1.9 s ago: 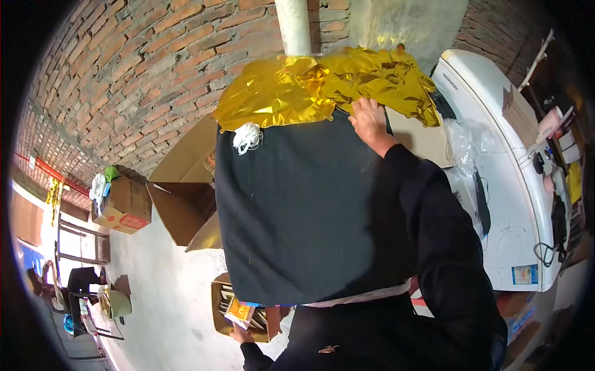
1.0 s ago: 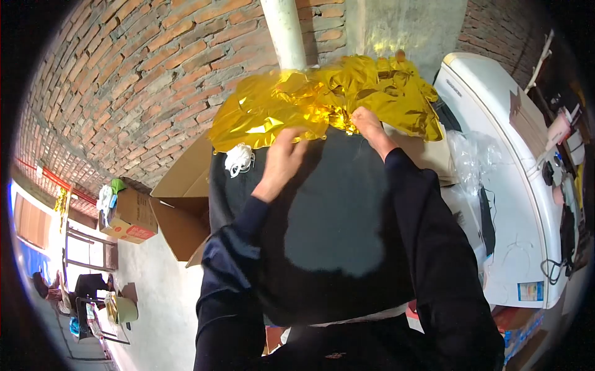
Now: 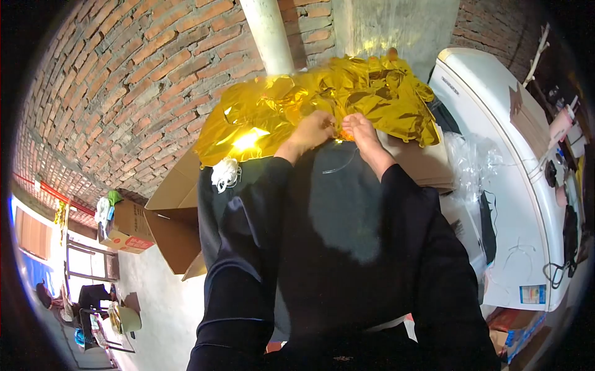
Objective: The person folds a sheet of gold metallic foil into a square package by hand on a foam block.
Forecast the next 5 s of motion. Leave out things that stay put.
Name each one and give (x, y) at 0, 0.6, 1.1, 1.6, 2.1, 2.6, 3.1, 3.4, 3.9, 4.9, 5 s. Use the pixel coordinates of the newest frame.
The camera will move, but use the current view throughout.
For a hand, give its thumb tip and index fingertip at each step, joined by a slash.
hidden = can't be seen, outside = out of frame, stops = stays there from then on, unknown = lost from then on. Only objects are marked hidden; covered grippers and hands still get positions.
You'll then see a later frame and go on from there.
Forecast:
gold foil letter A balloon: (353, 91) (349, 90) (349, 91) (351, 84) (351, 82) (296, 55) (164, 17) (178, 42) (282, 114) (307, 239) (306, 234)
left hand: (332, 129)/(332, 122) (325, 111)/(320, 113) (327, 107)/(319, 113) (322, 83)/(318, 86) (325, 88)/(317, 80) (242, 6)/(240, 6) unknown
right hand: (348, 114)/(343, 118) (343, 120)/(341, 114) (332, 141)/(331, 137) (330, 128)/(332, 125) (329, 123)/(329, 116) (326, 128)/(329, 121) (325, 126)/(327, 117) (329, 112)/(329, 113) (320, 120)/(315, 136) (356, 219)/(363, 218) (358, 222)/(362, 223)

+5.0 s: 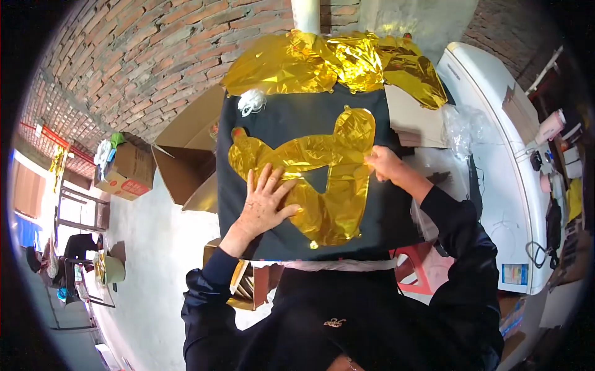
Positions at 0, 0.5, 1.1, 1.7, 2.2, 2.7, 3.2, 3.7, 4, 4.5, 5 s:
gold foil balloon: (279, 67) (279, 67) (279, 67) (279, 67) (279, 67) (279, 67) (279, 67) (268, 68) stops
gold foil balloon: (409, 72) (409, 72) (407, 61) (405, 61) (386, 57) (381, 57) stops
left hand: (297, 207)/(294, 180) (326, 218)/(323, 185) (324, 217)/(324, 185) (323, 221)/(320, 188) (324, 221)/(320, 189) (289, 171)/(284, 141) (296, 88)/(290, 73) (302, 85)/(301, 84) (302, 85)/(299, 83) (304, 85)/(300, 82) (296, 80)/(294, 83)
right hand: (364, 157)/(367, 160) (404, 106)/(409, 104) (414, 78)/(418, 79) (412, 77)/(418, 81) (390, 45)/(395, 46) (316, 92)/(316, 86) (312, 85)/(317, 85) (316, 82)/(319, 84) (317, 81)/(316, 78) (305, 74)/(302, 73) (311, 84)/(311, 80)

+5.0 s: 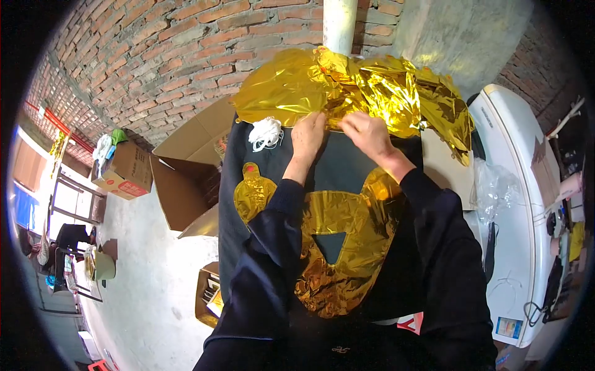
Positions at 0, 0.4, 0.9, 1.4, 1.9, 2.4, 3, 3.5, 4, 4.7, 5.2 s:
gold foil balloon: (285, 89) (287, 90) (287, 88) (288, 89) (285, 88) (284, 89) (286, 88) (285, 90) (287, 89) (280, 84) (256, 46)
left hand: (323, 113)/(320, 115) (318, 112)/(316, 113) (303, 107)/(310, 113) (309, 109)/(313, 112) (312, 111)/(313, 116) (316, 114)/(314, 116) (325, 115)/(318, 114) (322, 114)/(317, 119) (319, 113)/(315, 117) (317, 99)/(315, 108) (239, 25)/(240, 30)
right hand: (342, 125)/(342, 118) (347, 131)/(349, 129) (349, 132)/(350, 125) (348, 123)/(350, 123) (348, 114)/(348, 112) (340, 112)/(345, 110) (331, 108)/(341, 104) (333, 107)/(335, 94) (335, 133)/(337, 131) (325, 124)/(330, 108) unknown

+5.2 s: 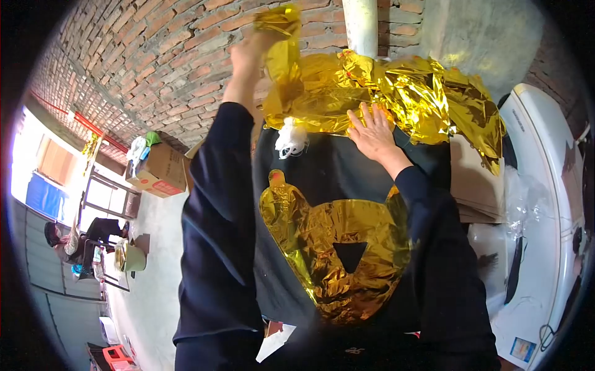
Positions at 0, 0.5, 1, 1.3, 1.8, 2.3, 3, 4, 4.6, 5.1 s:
gold foil balloon: (283, 51) (181, 75) (167, 64) (365, 131) (348, 266) (356, 239) (363, 239) (355, 236) (357, 233) (350, 241)
left hand: (257, 34)/(260, 38) (140, 56)/(144, 56) (133, 25)/(148, 19) (258, 217)/(281, 192) (338, 335)/(342, 326) (334, 308)/(335, 299) (329, 303)/(333, 295) (329, 298)/(335, 291) (323, 291)/(333, 283) (302, 275)/(308, 257)

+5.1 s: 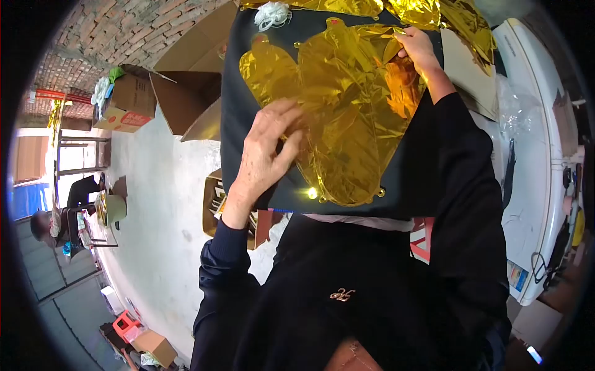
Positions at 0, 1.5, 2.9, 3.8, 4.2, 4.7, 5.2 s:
gold foil balloon: (342, 107) (354, 115) (359, 116) (359, 111) (378, 113) stops
gold foil balloon: (460, 23) (460, 23) (460, 23) (460, 23) (460, 23) (460, 23) (452, 10)
left hand: (294, 135)/(299, 109) (340, 157)/(337, 121) (354, 145)/(345, 107) (376, 143)/(369, 99) (357, 84)/(362, 85) (181, 174)/(159, 166) (165, 153)/(161, 131)
right hand: (393, 31)/(399, 32) (433, 83)/(439, 80) (398, 43)/(403, 40) (393, 39)/(397, 37) (334, 35)/(326, 41) (458, 33)/(465, 30) (485, 20)/(490, 24)

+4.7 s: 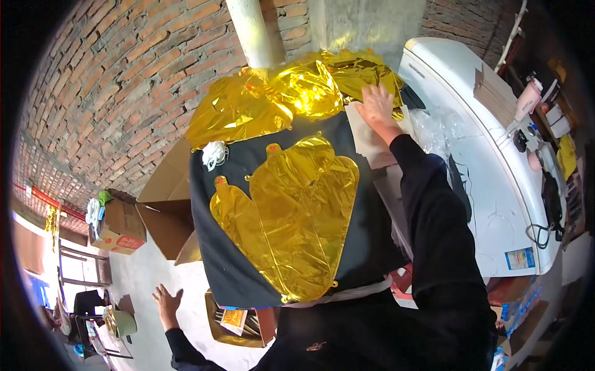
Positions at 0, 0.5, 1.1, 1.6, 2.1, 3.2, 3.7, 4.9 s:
gold foil balloon: (358, 76) (350, 79) (318, 85) (285, 127) (294, 177) (289, 206) (290, 208) (294, 216)
left hand: (180, 291)/(161, 285) (164, 275)/(156, 257) (211, 209)/(196, 175) (275, 214)/(281, 183) (293, 228)/(244, 182) (255, 179)/(271, 178) (265, 180)/(272, 177) (295, 229)/(284, 207)
right hand: (358, 102)/(363, 94) (374, 73)/(380, 72) (331, 44)/(315, 40) (309, 80)/(304, 78) (288, 112)/(289, 101) (313, 224)/(314, 231) (316, 219)/(316, 228) (314, 224)/(316, 229)

